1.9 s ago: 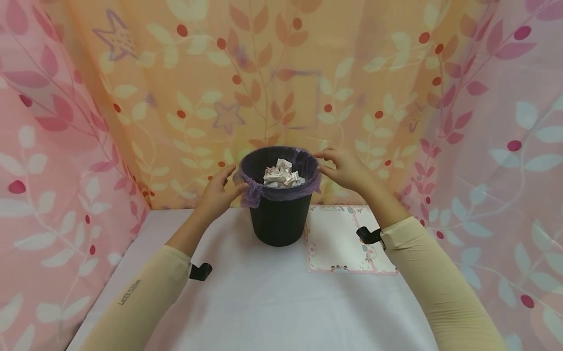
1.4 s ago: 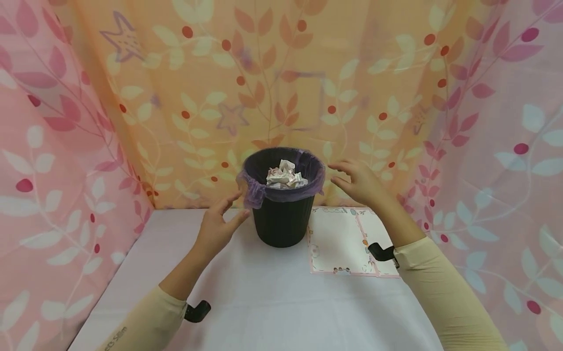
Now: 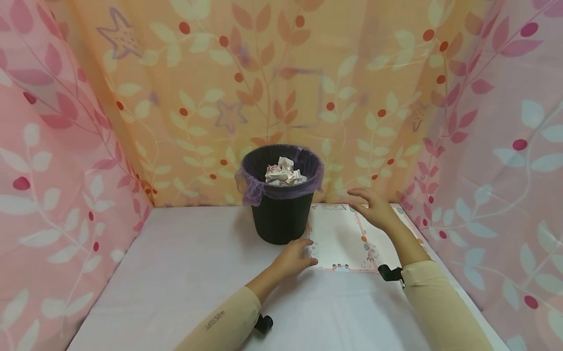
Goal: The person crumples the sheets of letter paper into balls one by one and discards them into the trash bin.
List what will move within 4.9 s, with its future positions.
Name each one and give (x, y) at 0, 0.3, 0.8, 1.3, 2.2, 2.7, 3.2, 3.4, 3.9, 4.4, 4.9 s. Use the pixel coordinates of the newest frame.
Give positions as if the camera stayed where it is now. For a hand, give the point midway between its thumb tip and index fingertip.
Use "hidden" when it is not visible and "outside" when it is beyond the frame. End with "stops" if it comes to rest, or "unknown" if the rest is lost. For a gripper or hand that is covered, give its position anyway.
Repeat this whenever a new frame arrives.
letter paper with pink cartoon border: (337, 236) (337, 236) (338, 238) (339, 249) (340, 257) (340, 257) (339, 255) (339, 254) (340, 254) (342, 250) (351, 251)
left hand: (314, 253) (313, 256) (313, 261) (313, 271) (313, 280) (312, 281) unknown
right hand: (348, 199) (351, 205) (354, 212) (360, 224) (359, 232) (358, 232) (356, 231) (356, 228) (366, 230) (370, 232) (384, 233)

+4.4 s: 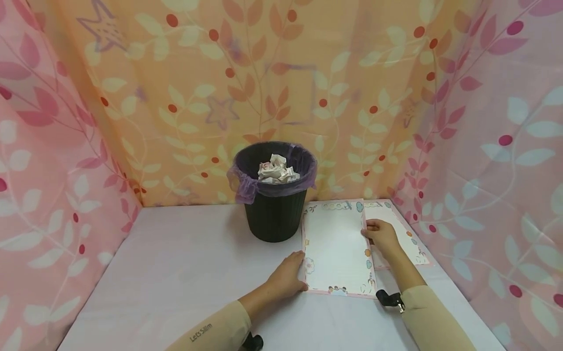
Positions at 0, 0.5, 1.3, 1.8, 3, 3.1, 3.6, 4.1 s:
letter paper with pink cartoon border: (336, 247) (345, 247) (340, 241) (309, 232) (281, 231) (280, 232) (269, 223) (273, 226)
left hand: (305, 273) (309, 259) (297, 251) (264, 251) (256, 238) (259, 238) (247, 233) (249, 236)
right hand: (363, 228) (377, 229) (377, 228) (350, 223) (311, 225) (310, 226) (313, 217) (298, 227)

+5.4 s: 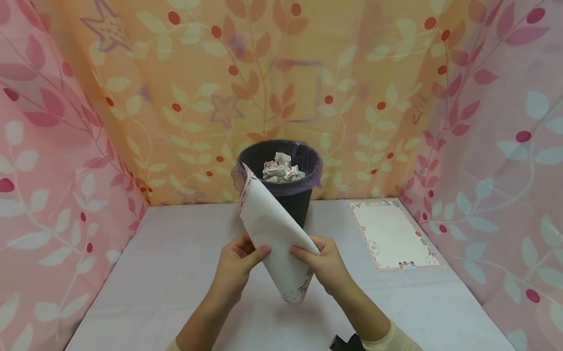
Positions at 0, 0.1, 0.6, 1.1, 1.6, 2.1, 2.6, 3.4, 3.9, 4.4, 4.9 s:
letter paper with pink cartoon border: (279, 239) (276, 243) (280, 252) (285, 248) (280, 236) (282, 243) (276, 259) (271, 258) (273, 262) (282, 245) (291, 249)
right hand: (287, 249) (285, 252) (295, 247) (303, 239) (299, 240) (298, 246) (291, 253) (291, 258) (281, 268) (280, 252) (283, 247)

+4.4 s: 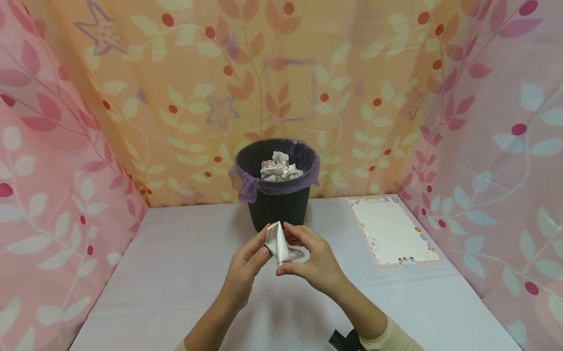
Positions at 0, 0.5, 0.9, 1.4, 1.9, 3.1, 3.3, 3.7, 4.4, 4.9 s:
letter paper with pink cartoon border: (280, 244) (289, 247) (293, 245) (282, 255) (277, 256) (277, 259) (274, 256) (276, 251) (278, 257) (281, 246)
left hand: (266, 238) (273, 244) (283, 251) (275, 246) (270, 255) (280, 261) (276, 259) (273, 254) (276, 262) (276, 253)
right hand: (277, 250) (280, 246) (285, 244) (274, 262) (273, 261) (284, 253) (281, 251) (276, 258) (279, 260) (284, 252)

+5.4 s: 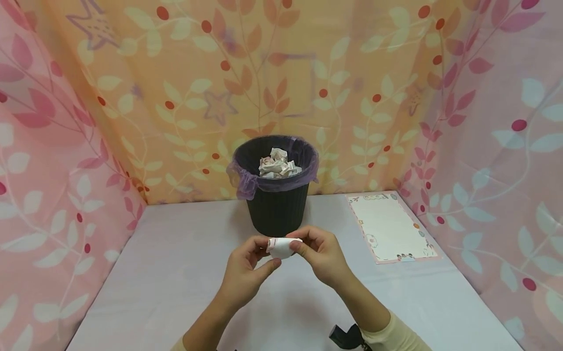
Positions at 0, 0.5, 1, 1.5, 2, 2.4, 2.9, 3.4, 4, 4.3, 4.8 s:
letter paper with pink cartoon border: (282, 248) (281, 248) (282, 254) (271, 249) (276, 249) (272, 247) (273, 244) (275, 243) (275, 243) (278, 242) (282, 236)
left hand: (278, 256) (276, 252) (281, 259) (269, 256) (274, 250) (266, 251) (270, 246) (271, 250) (270, 247) (273, 247) (265, 232)
right hand: (287, 244) (286, 246) (284, 244) (276, 253) (282, 257) (274, 257) (276, 252) (275, 251) (275, 251) (278, 250) (283, 243)

